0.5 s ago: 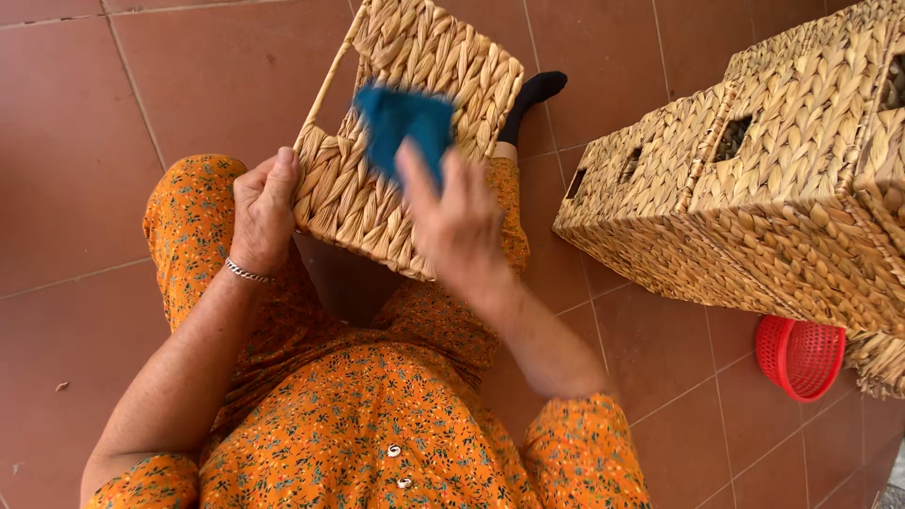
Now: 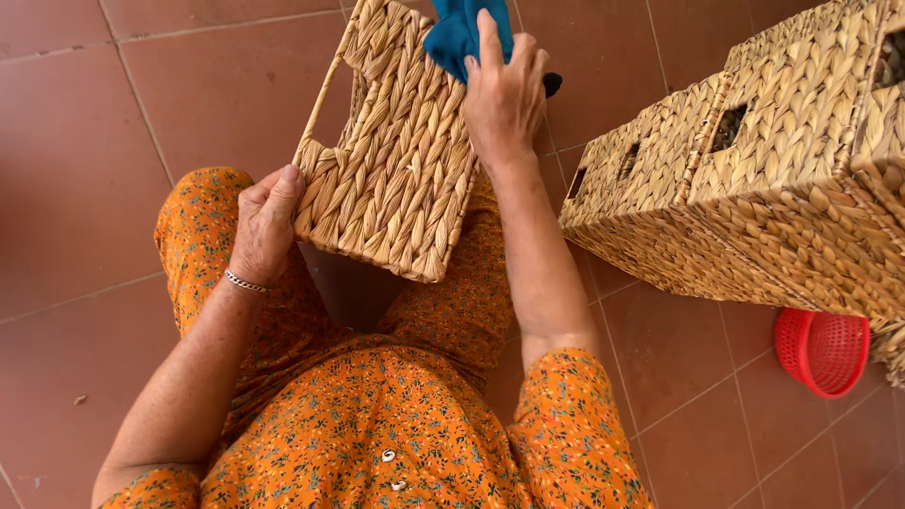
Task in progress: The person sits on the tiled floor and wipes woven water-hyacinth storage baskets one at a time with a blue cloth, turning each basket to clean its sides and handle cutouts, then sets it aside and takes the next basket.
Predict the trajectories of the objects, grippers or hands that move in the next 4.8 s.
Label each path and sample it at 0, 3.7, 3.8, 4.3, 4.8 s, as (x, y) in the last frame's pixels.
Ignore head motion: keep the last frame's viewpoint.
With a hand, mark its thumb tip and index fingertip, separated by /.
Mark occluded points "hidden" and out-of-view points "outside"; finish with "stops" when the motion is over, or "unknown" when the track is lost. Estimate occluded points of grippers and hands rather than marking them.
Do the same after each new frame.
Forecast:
blue cloth: (464, 37) (408, 119) (408, 119) (348, 228) (383, 49)
left hand: (289, 171)/(310, 195) (287, 166)/(310, 173) (288, 169)/(307, 165) (294, 157)/(313, 166) (302, 125)/(322, 144)
right hand: (463, 61)/(477, 16) (706, 490)/outside (430, 173)/(493, 84) (385, 266)/(369, 238) (398, 102)/(393, 55)

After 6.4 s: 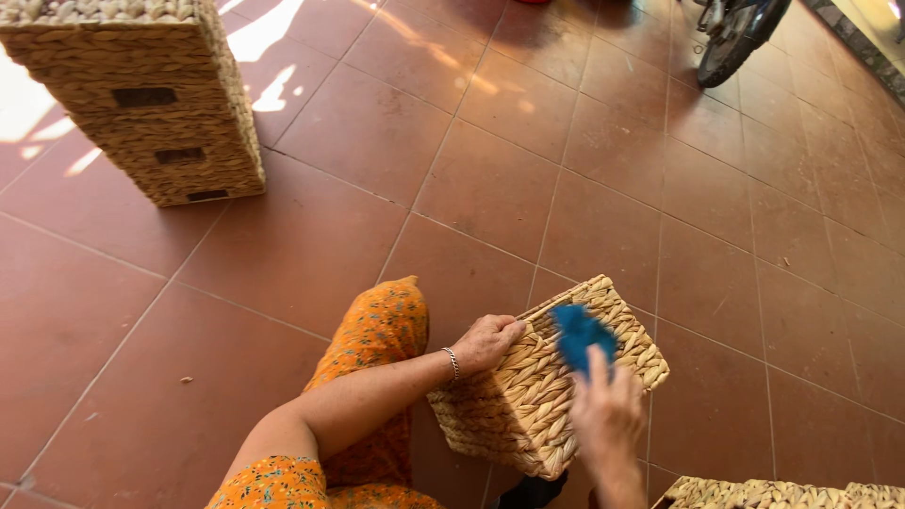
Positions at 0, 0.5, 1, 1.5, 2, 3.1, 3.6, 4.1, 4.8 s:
blue cloth: (584, 339) (680, 341) (560, 330) (535, 346) (657, 334) (508, 376) (551, 370) (634, 353) (615, 350)
left hand: (523, 322)/(523, 332) (549, 316)/(544, 327) (521, 309)/(521, 329) (524, 290)/(523, 324) (533, 312)/(530, 339) (491, 317)/(482, 347) (489, 313)/(489, 340) (490, 320)/(488, 344) (494, 324)/(494, 344)
right hand: (576, 377)/(591, 351) (672, 359)/(703, 342) (572, 362)/(582, 336) (530, 390)/(544, 360) (648, 356)/(674, 338) (514, 418)/(525, 391) (547, 409)/(552, 391) (617, 375)/(647, 356) (604, 380)/(634, 358)

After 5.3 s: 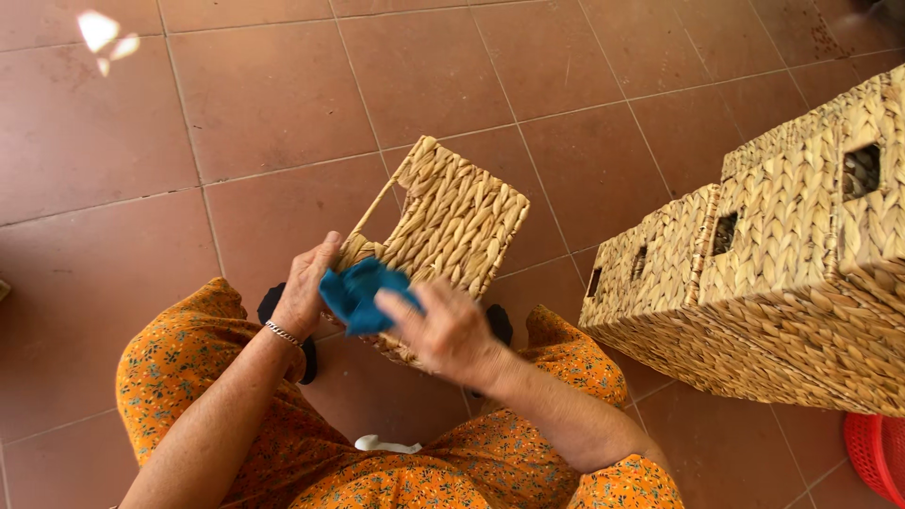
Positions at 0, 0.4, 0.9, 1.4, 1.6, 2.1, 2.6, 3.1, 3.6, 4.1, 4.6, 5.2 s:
woven water-hyacinth basket: (428, 252) (417, 266) (433, 260) (436, 238) (434, 252) (432, 247) (437, 262) (390, 296) (441, 269) (433, 274) (426, 290) (428, 273)
blue cloth: (366, 294) (461, 170) (423, 199) (375, 292) (397, 241) (389, 256) (519, 151) (498, 204) (504, 249) (418, 298) (403, 277) (353, 338)
left hand: (334, 238)/(356, 257) (344, 239)/(366, 254) (350, 236)/(374, 249) (348, 226)/(373, 246) (358, 229)/(376, 247) (349, 219)/(374, 252) (372, 244)/(390, 255) (376, 189)/(383, 202) (370, 235)/(372, 266) (334, 320)/(348, 326) (319, 335)/(330, 341) (335, 297)/(339, 311)
right hand: (404, 315)/(388, 290) (466, 206)/(469, 177) (443, 225)/(443, 190) (399, 323)/(387, 289) (427, 258)/(417, 227) (413, 297)/(401, 265) (527, 174)/(540, 148) (520, 214)/(521, 192) (525, 278)/(524, 242) (435, 324)/(435, 284) (426, 290)/(413, 279) (374, 374)/(357, 345)

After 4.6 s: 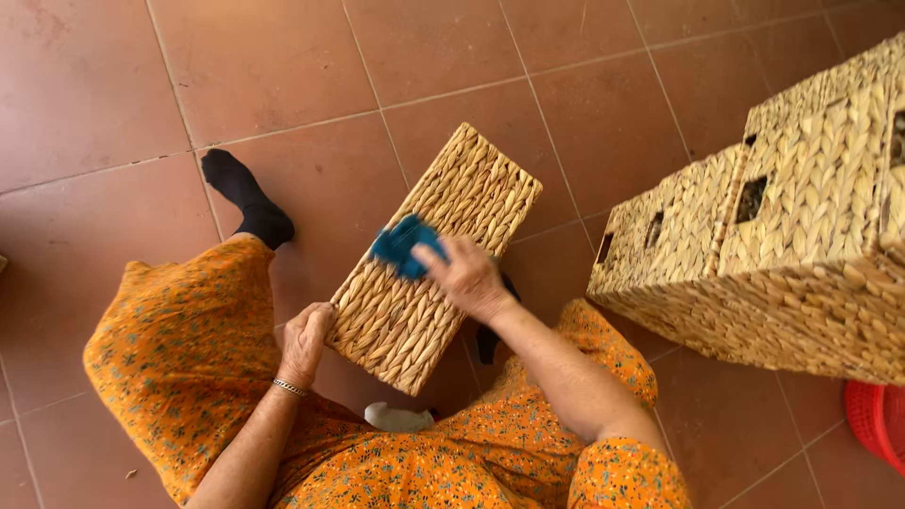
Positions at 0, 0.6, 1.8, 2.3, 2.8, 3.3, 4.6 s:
woven water-hyacinth basket: (431, 259) (433, 241) (426, 256) (422, 252) (422, 254) (413, 265) (411, 258)
blue cloth: (407, 246) (357, 310) (475, 145) (367, 271) (371, 261) (456, 166) (338, 338)
left hand: (323, 306)/(334, 312) (337, 267)/(342, 280) (327, 274)/(331, 286) (321, 279)/(330, 292) (317, 277)/(329, 297) (318, 288)/(325, 305) (292, 287)/(306, 302)
right hand: (432, 259)/(418, 248) (380, 346)/(362, 318) (476, 183)/(479, 149) (407, 278)/(382, 269) (390, 290)/(380, 275) (466, 195)/(463, 166) (364, 369)/(341, 349)

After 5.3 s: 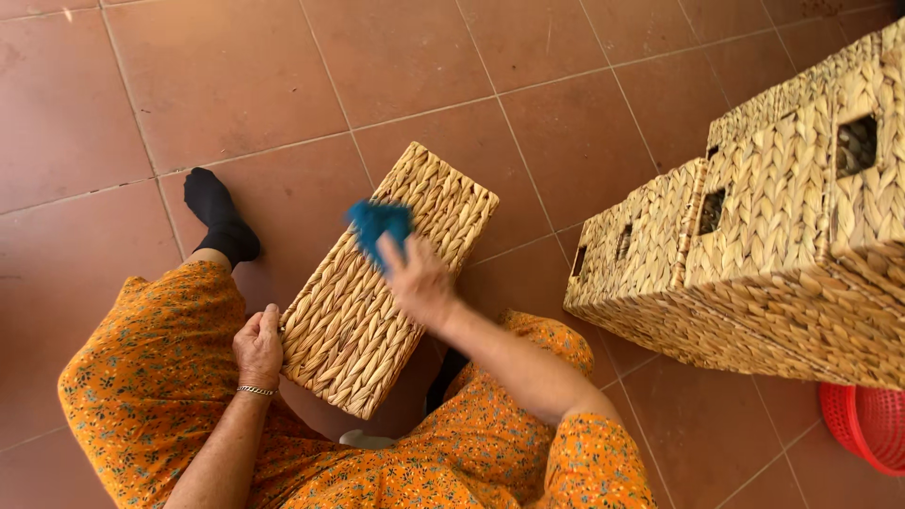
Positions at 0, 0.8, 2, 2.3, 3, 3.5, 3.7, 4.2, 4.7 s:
woven water-hyacinth basket: (385, 280) (378, 283) (399, 247) (393, 252) (386, 241) (389, 242) (394, 242) (400, 259) (391, 269)
blue cloth: (379, 230) (393, 227) (337, 282) (452, 151) (428, 152) (325, 274) (333, 278) (409, 194) (409, 213)
left hand: (272, 302)/(286, 317) (266, 309)/(277, 326) (286, 264)/(302, 279) (291, 259)/(301, 273) (290, 250)/(303, 267) (273, 248)/(301, 265) (283, 253)/(303, 270) (278, 276)/(302, 291) (268, 298)/(290, 314)
right hand: (386, 267)/(385, 247) (404, 260)/(397, 237) (375, 294)/(349, 276) (450, 183)/(453, 147) (448, 183)/(440, 151) (361, 304)/(331, 280) (379, 292)/(346, 275) (420, 234)/(410, 201) (443, 227)/(422, 211)

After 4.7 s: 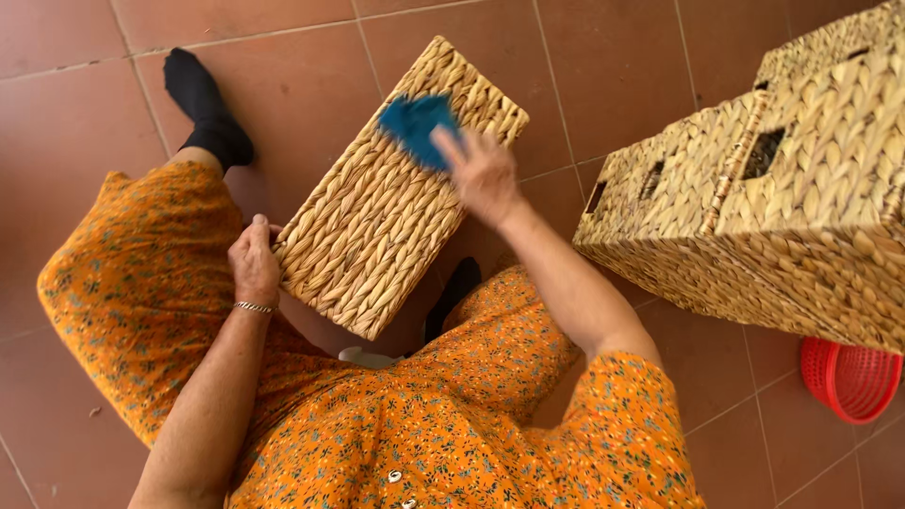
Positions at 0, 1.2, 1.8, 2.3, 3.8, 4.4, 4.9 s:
woven water-hyacinth basket: (396, 191) (385, 204) (374, 205) (394, 203) (415, 159) (417, 135) (412, 152)
blue cloth: (420, 129) (345, 214) (502, 86) (520, 88) (422, 55) (357, 216) (395, 91)
left hand: (260, 212)/(284, 230) (276, 216)/(283, 238) (301, 178)/(294, 175) (356, 120)/(354, 135) (309, 201)/(330, 214) (300, 191)/(321, 217) (295, 184)/(317, 205)
right hand: (456, 149)/(435, 128) (376, 248)/(359, 236) (499, 110)/(517, 74) (528, 89)/(543, 68) (444, 90)/(437, 59) (399, 254)/(373, 231) (401, 141)/(389, 105)

